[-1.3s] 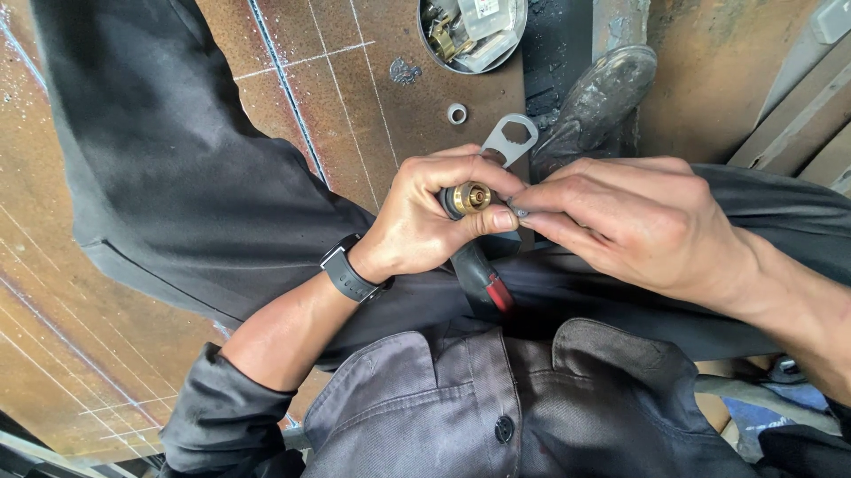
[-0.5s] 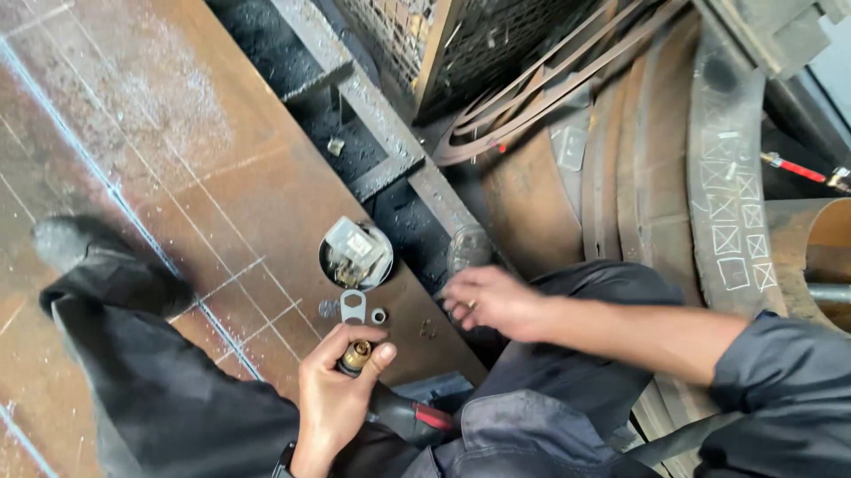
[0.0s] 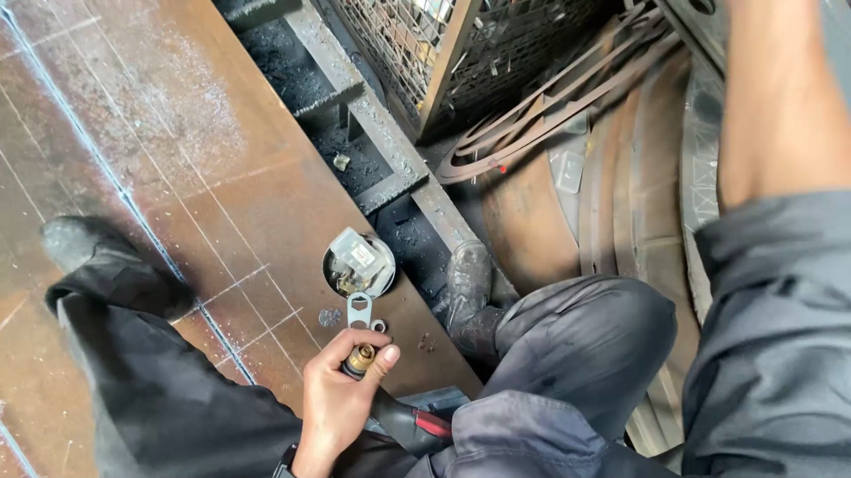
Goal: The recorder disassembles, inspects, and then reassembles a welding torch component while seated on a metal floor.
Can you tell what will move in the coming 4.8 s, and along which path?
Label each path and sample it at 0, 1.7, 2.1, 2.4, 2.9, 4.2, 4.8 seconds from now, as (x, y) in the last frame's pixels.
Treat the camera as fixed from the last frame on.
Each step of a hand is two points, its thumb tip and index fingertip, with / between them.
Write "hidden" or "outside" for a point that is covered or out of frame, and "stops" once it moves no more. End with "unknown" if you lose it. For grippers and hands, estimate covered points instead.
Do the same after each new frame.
black welding torch with red trigger and brass head: (392, 410) (373, 400) (380, 405) (376, 403) (388, 407) stops
flat silver wrench: (359, 316) (315, 313) (325, 321) (320, 317) (283, 327) (253, 339) (275, 330)
small clear plastic electrode case: (337, 267) (337, 267) (332, 274) (343, 274) (235, 286) (243, 350) (260, 348)
larger clear plastic nozzle case with white label: (358, 254) (352, 236) (333, 241) stops
left hand: (395, 353)/(385, 345) (317, 326)/(298, 307) (322, 330)/(328, 320) (319, 329)/(335, 315) (307, 321)/(307, 321) (311, 337)/(289, 332) (352, 343)/(302, 333)
right hand: (602, 9)/(590, 25) (374, 227)/(380, 211) (381, 254)/(379, 248) (389, 263)/(387, 253) (339, 252)/(347, 244) (324, 339)/(307, 321) (313, 356)/(305, 321)

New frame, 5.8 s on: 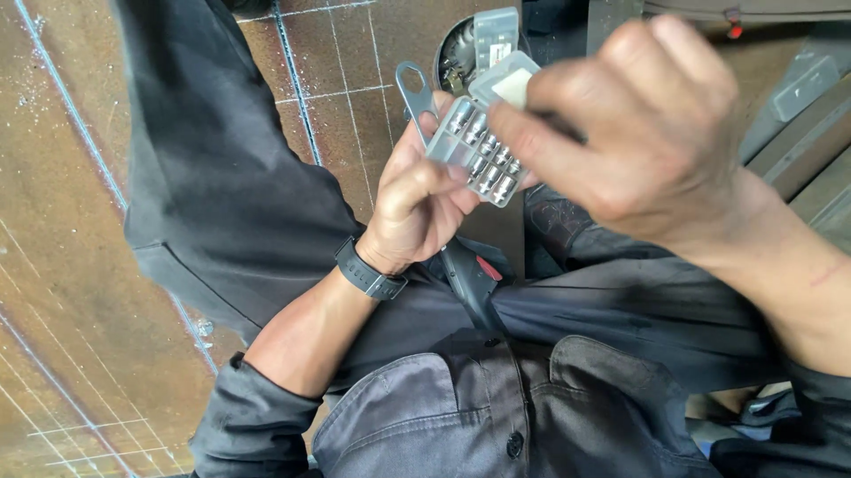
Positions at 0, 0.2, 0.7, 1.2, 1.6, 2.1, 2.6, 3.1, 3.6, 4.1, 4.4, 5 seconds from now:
black welding torch with red trigger and brass head: (461, 268) (461, 268) (461, 268) (461, 268) (461, 268) (461, 268) (461, 268) (461, 268) (461, 268) (446, 261) (458, 262) (478, 263)
flat silver wrench: (420, 104) (409, 103) (399, 101) (383, 103) (388, 100) (369, 102) (371, 119) (302, 107) (316, 103) (424, 167) stops
small clear plastic electrode case: (479, 146) (460, 140) (445, 131) (435, 137) (432, 145) (427, 132) (428, 139) (497, 96) (474, 104) (482, 107) stops
shiny new torch electrode: hidden hidden hidden hidden hidden hidden hidden hidden hidden hidden (545, 77) (523, 201)
left hand: (453, 174)/(460, 121) (438, 155)/(452, 112) (408, 127)/(440, 119) (387, 111)/(455, 85) (397, 114)/(449, 97) (384, 105)/(461, 95) (395, 117)/(427, 119) (290, 87)/(353, 104) (315, 84)/(370, 112) (433, 169)/(413, 192) (459, 184)/(427, 192) (459, 163)/(458, 184)
right hand: (514, 134)/(503, 96) (484, 162)/(475, 140) (451, 186)/(482, 158) (504, 126)/(517, 106) (494, 146)/(483, 104) (483, 133)/(514, 78) (455, 165)/(488, 147) (519, 105)/(536, 90) (499, 105)/(504, 104) (521, 83)/(523, 74) (551, 82)/(544, 54) (536, 206)/(537, 188)

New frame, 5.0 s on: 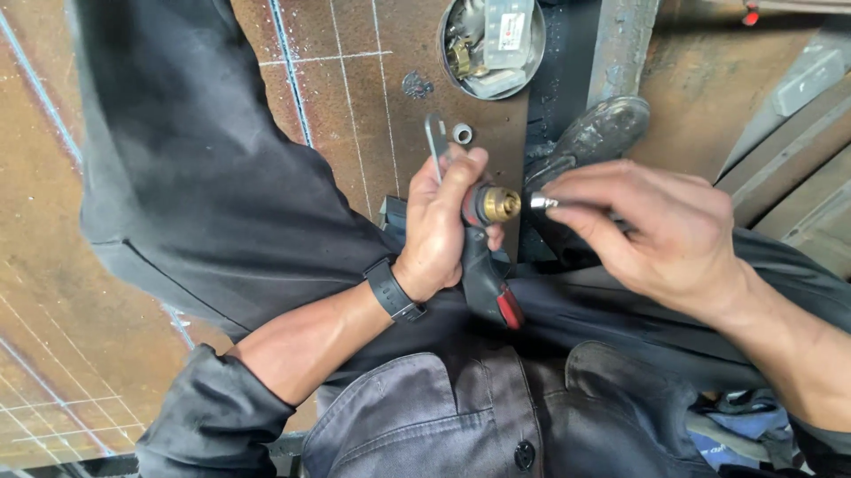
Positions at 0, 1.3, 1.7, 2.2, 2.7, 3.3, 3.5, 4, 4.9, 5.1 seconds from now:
black welding torch with red trigger and brass head: (480, 260) (490, 273) (489, 275) (491, 280) (494, 292) (493, 283) (492, 285) (487, 291) (473, 304) (472, 307)
flat silver wrench: (436, 150) (477, 165) (475, 167) (486, 168) (505, 193) (617, 230) (586, 226) (574, 204) (557, 221) (559, 231)
shiny new torch electrode: (543, 202) (556, 222) (554, 218) (560, 226) (565, 268) (550, 231) (545, 228) (557, 239) (547, 258) (550, 269)
left hand: (471, 151)/(467, 174) (507, 180)/(509, 199) (504, 179)/(510, 198) (511, 182)/(516, 198) (527, 208)/(539, 217) (500, 175)/(542, 218) (505, 187)/(541, 223) (528, 201)/(554, 225) (525, 214)/(552, 240) (522, 222)/(551, 249)
right hand: (556, 208)/(560, 189) (549, 240)/(594, 223) (541, 237)/(581, 213) (554, 234)/(579, 222) (533, 192)/(491, 151) (632, 222)/(618, 206) (594, 219)/(593, 201) (572, 205)/(573, 183) (570, 234)/(561, 199) (573, 257)/(549, 215)

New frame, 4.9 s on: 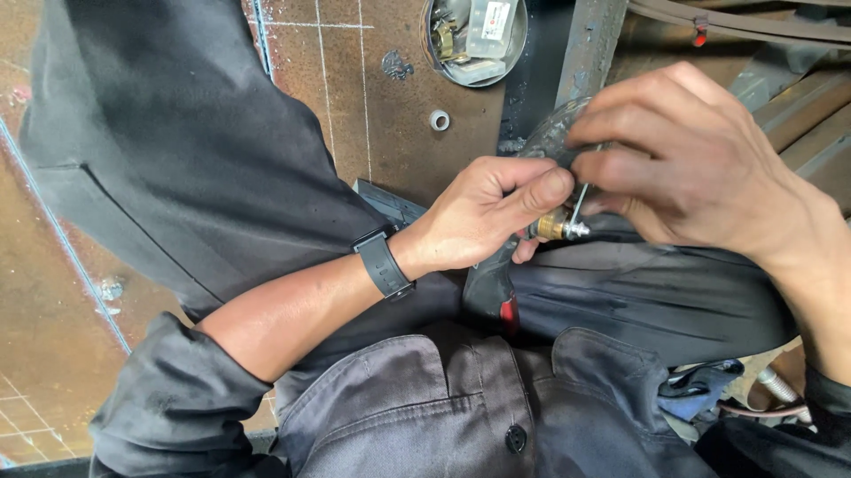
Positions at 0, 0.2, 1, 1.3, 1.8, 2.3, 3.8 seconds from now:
black welding torch with red trigger and brass head: (492, 276) (492, 279) (488, 283) (483, 280) (482, 278) (480, 277) (501, 291)
flat silver wrench: (584, 193) (587, 202) (580, 208) (577, 210) (570, 208) hidden hidden
shiny new torch electrode: (576, 230) (580, 240) (550, 264) (549, 252) (542, 247) (534, 239) (566, 266)
left hand: (563, 179)/(576, 213) (562, 187)/(576, 222) (543, 165)/(547, 208) (531, 163)/(541, 207) (521, 158)/(531, 199) (513, 154)/(522, 197) (548, 178)/(552, 209)
right hand: (593, 207)/(592, 169) (598, 230)/(580, 185) (565, 212)/(545, 209) (545, 259)/(572, 215) (529, 269)/(577, 223) (516, 269)/(564, 218) (562, 312)/(596, 233)

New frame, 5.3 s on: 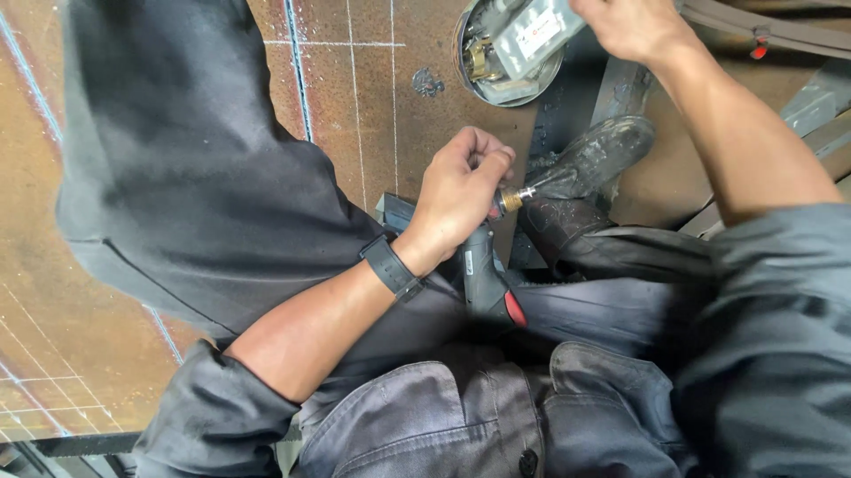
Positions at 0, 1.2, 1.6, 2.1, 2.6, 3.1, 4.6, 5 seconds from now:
black welding torch with red trigger and brass head: (480, 263) (452, 243) stops
flat silver wrench: hidden (627, 284) (622, 304) (574, 318) (553, 341) (605, 296) (641, 332) (639, 340)
larger clear plastic nozzle case with white label: hidden (560, 178) (563, 188) (589, 223) (588, 241) (586, 285) (622, 380) (613, 382)
left hand: (505, 151)/(504, 159) (569, 252)/(533, 107) (570, 265)/(542, 121) (578, 294)/(551, 159) (570, 306)/(564, 169) (589, 306)/(582, 190) (628, 396)/(647, 298) (627, 403)/(657, 310)

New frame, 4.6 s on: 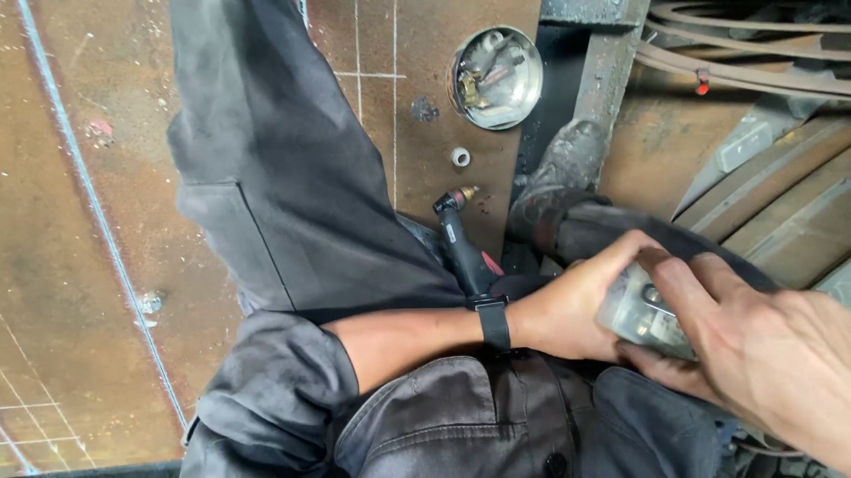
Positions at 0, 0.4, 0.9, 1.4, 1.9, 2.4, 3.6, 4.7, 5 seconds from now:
flat silver wrench: (658, 296) (654, 307) (650, 320) (696, 307) (665, 296) hidden hidden (785, 153) (720, 238)
larger clear plastic nozzle case with white label: (658, 313) (648, 323) (660, 325) (667, 306) (661, 291) (679, 295) (667, 313) (645, 188) (633, 179)
left hand: (651, 355)/(662, 264) (649, 364)/(670, 276) (660, 363)/(683, 281) (650, 349)/(681, 265) (634, 323)/(665, 242) (656, 332)/(683, 252) (654, 364)/(683, 277) (591, 172)/(605, 132) (579, 162)/(593, 129)
right hand: (637, 343)/(670, 271) (647, 357)/(660, 299) (678, 349)/(670, 289) (660, 354)/(663, 262) (669, 340)/(641, 255) (677, 328)/(691, 269) (723, 378)/(704, 327) (760, 167)/(754, 132) (659, 221)/(695, 171)

